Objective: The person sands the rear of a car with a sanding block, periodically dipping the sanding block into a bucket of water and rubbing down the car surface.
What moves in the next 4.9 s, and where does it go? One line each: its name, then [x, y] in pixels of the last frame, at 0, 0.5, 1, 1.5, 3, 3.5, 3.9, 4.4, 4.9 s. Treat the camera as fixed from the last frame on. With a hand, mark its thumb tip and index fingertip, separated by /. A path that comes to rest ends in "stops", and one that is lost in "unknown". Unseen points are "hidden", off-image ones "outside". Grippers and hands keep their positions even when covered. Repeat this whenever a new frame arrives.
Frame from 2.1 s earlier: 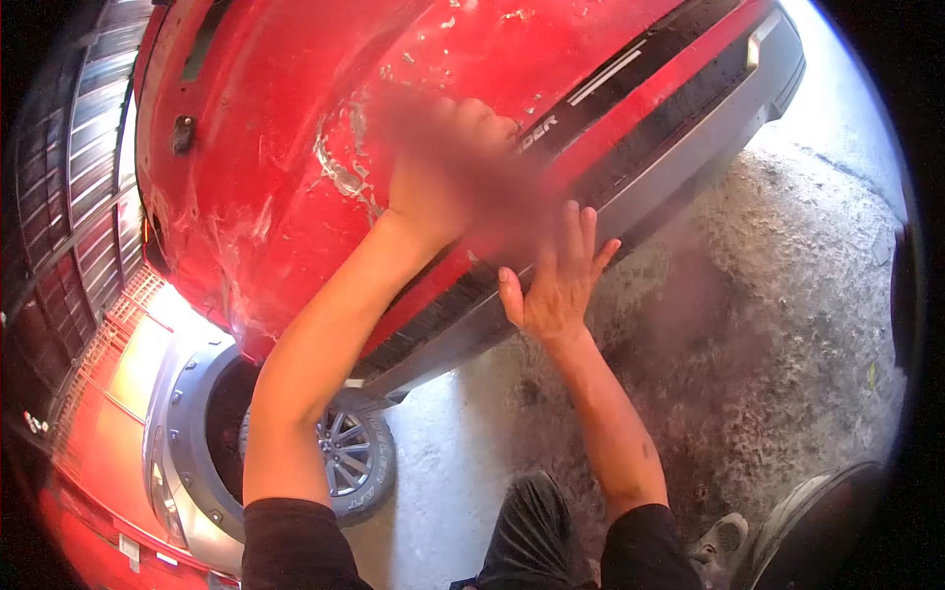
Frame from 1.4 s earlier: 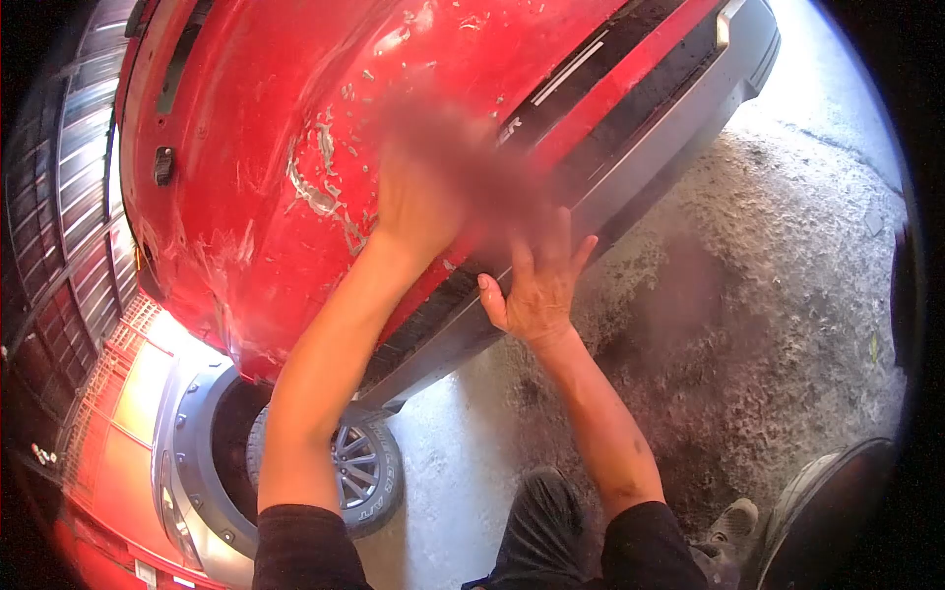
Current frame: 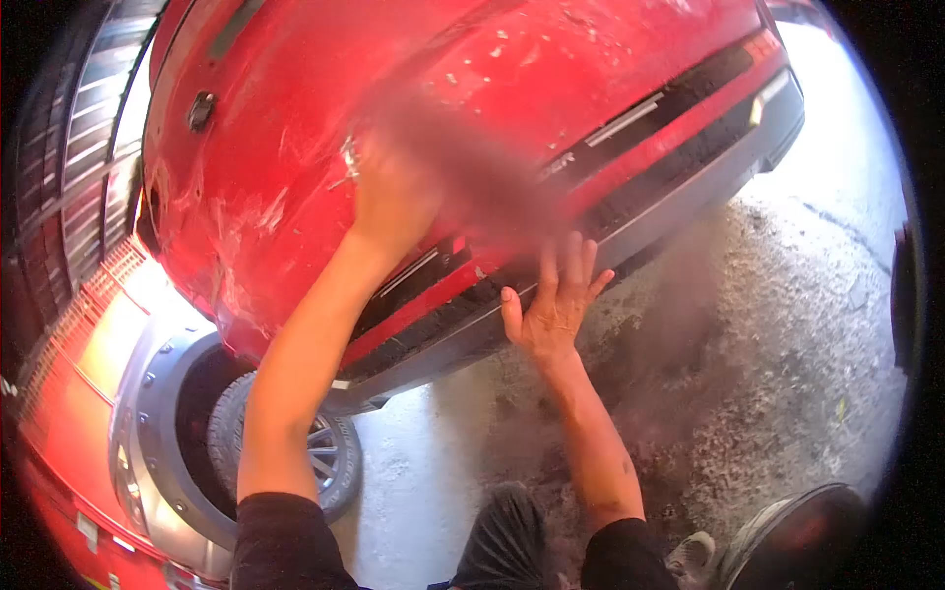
dark sanding block: [399, 155] [268, 164] [268, 162] [276, 158] [738, 394] [715, 337] [733, 359] [825, 458] [849, 445]
round water bucket: [797, 543] [797, 543] [786, 568] [801, 519] [823, 467] stops
left hand: [458, 154]/[455, 140] [287, 154]/[281, 147] [286, 156]/[278, 147] [287, 155]/[280, 146] [733, 353]/[730, 335] [712, 334]/[702, 328] [607, 367]/[594, 342] [287, 272]/[246, 289] [300, 280]/[248, 288]
right hand: [503, 289]/[549, 240] [733, 439]/[735, 408] [748, 558]/[737, 545] [855, 434]/[856, 431] [761, 395]/[755, 377] [719, 362]/[733, 327] [748, 353]/[741, 333] [813, 476]/[817, 450] [859, 413]/[851, 414]

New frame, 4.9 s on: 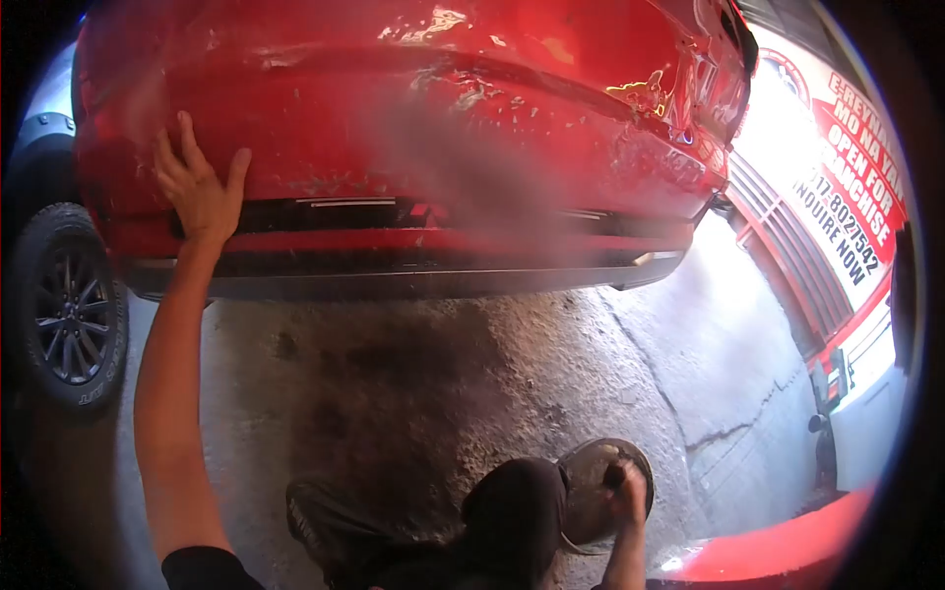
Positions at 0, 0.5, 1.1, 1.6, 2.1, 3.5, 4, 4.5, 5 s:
dark sanding block: [616, 476] [500, 174] [522, 187] [513, 158] [524, 160] [520, 179] [508, 163] [509, 165] [510, 176]
right hand: [627, 459]/[619, 458] [481, 211]/[486, 158] [492, 213]/[494, 164] [490, 205]/[492, 158] [494, 197]/[492, 155] [500, 181]/[506, 173] [499, 173]/[502, 163] [500, 168]/[505, 161] [501, 163]/[506, 162]

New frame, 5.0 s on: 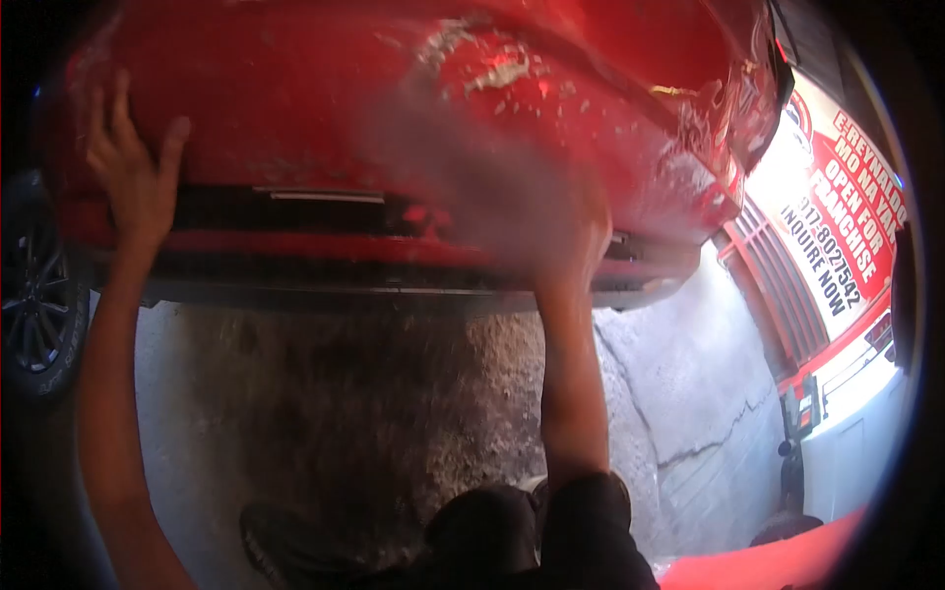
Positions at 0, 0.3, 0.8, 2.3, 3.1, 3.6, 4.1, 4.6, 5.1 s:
dark sanding block: [543, 184] [542, 161] [553, 188] [539, 161] [541, 176] [633, 170] [549, 530] [573, 502] [576, 460]
right hand: [532, 165]/[541, 166] [526, 156]/[536, 150] [533, 172]/[542, 158] [527, 177]/[535, 164] [526, 180]/[529, 166] [611, 181]/[617, 166] [549, 520]/[548, 519] [561, 501]/[570, 490] [546, 518]/[543, 510]

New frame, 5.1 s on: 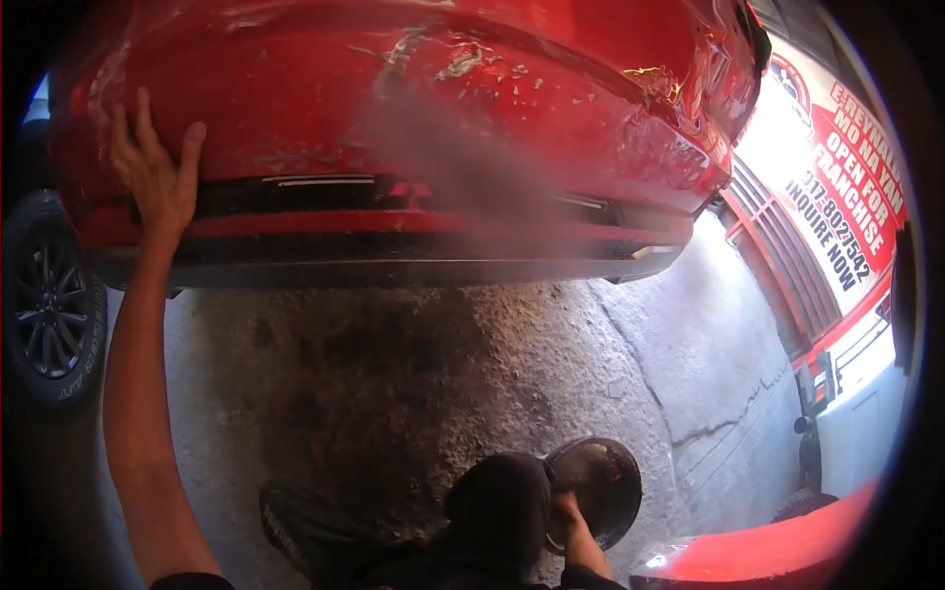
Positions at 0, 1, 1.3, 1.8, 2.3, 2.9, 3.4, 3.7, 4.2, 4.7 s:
dark sanding block: [580, 429] [528, 179] [524, 163] [502, 135] [515, 137] [502, 136] [490, 143] [484, 146] [411, 138] [478, 138]
right hand: [558, 496]/[556, 489] [504, 222]/[492, 175] [498, 210]/[489, 161] [486, 195]/[478, 144] [497, 181]/[487, 133] [483, 184]/[454, 137] [484, 203]/[457, 157] [466, 199]/[434, 154] [429, 201]/[389, 164] [467, 197]/[436, 154]

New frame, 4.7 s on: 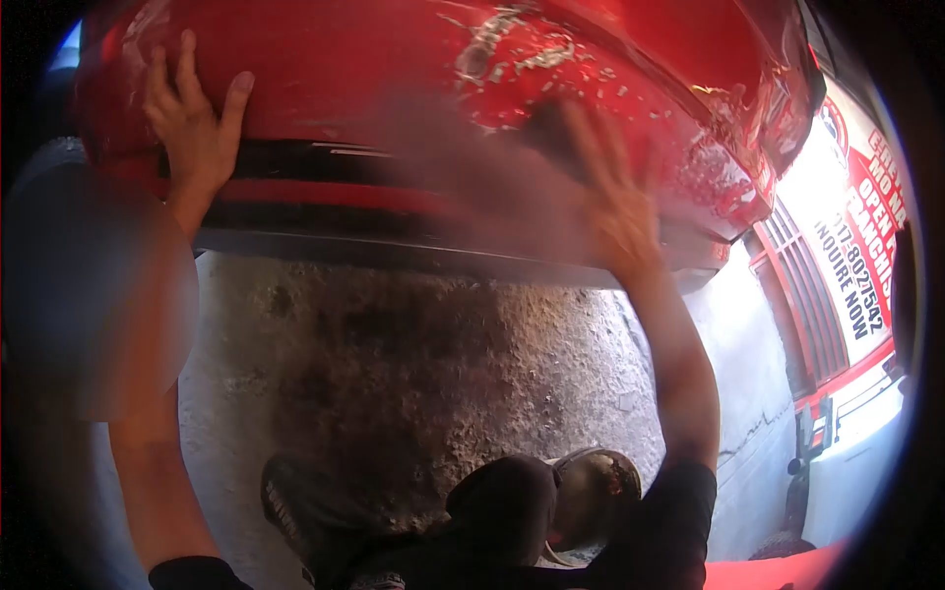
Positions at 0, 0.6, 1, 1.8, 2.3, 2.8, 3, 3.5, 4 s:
dark sanding block: [555, 136] [496, 89] [522, 96] [572, 98] [601, 158] [585, 142] [574, 139] [598, 171] [566, 159]
right hand: [533, 194]/[511, 144] [507, 170]/[476, 118] [521, 175]/[496, 120] [548, 162]/[549, 102] [568, 203]/[560, 152] [561, 204]/[551, 155] [558, 202]/[544, 153] [580, 213]/[558, 172] [569, 207]/[540, 174]

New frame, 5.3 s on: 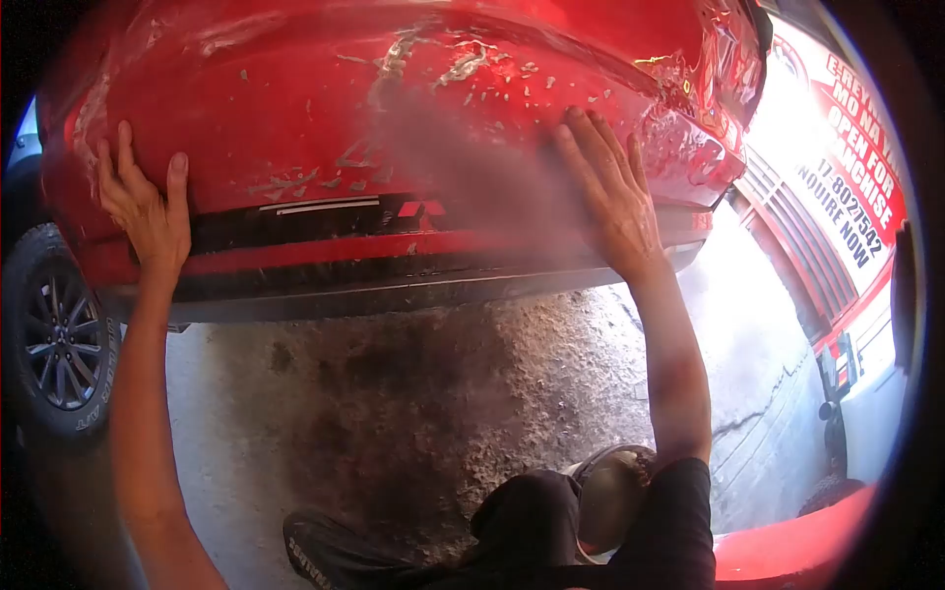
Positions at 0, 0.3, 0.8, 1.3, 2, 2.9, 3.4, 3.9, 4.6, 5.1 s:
dark sanding block: [576, 155] [576, 176] [523, 169] [512, 157] [459, 160] [501, 166] [559, 167] [467, 150] [428, 154] [523, 160]
right hand: [574, 192]/[565, 122] [559, 194]/[560, 148] [501, 191]/[482, 159] [478, 188]/[461, 153] [438, 194]/[427, 169] [456, 192]/[443, 172] [523, 192]/[515, 165] [452, 190]/[444, 168] [430, 197]/[415, 173] [464, 186]/[451, 165]

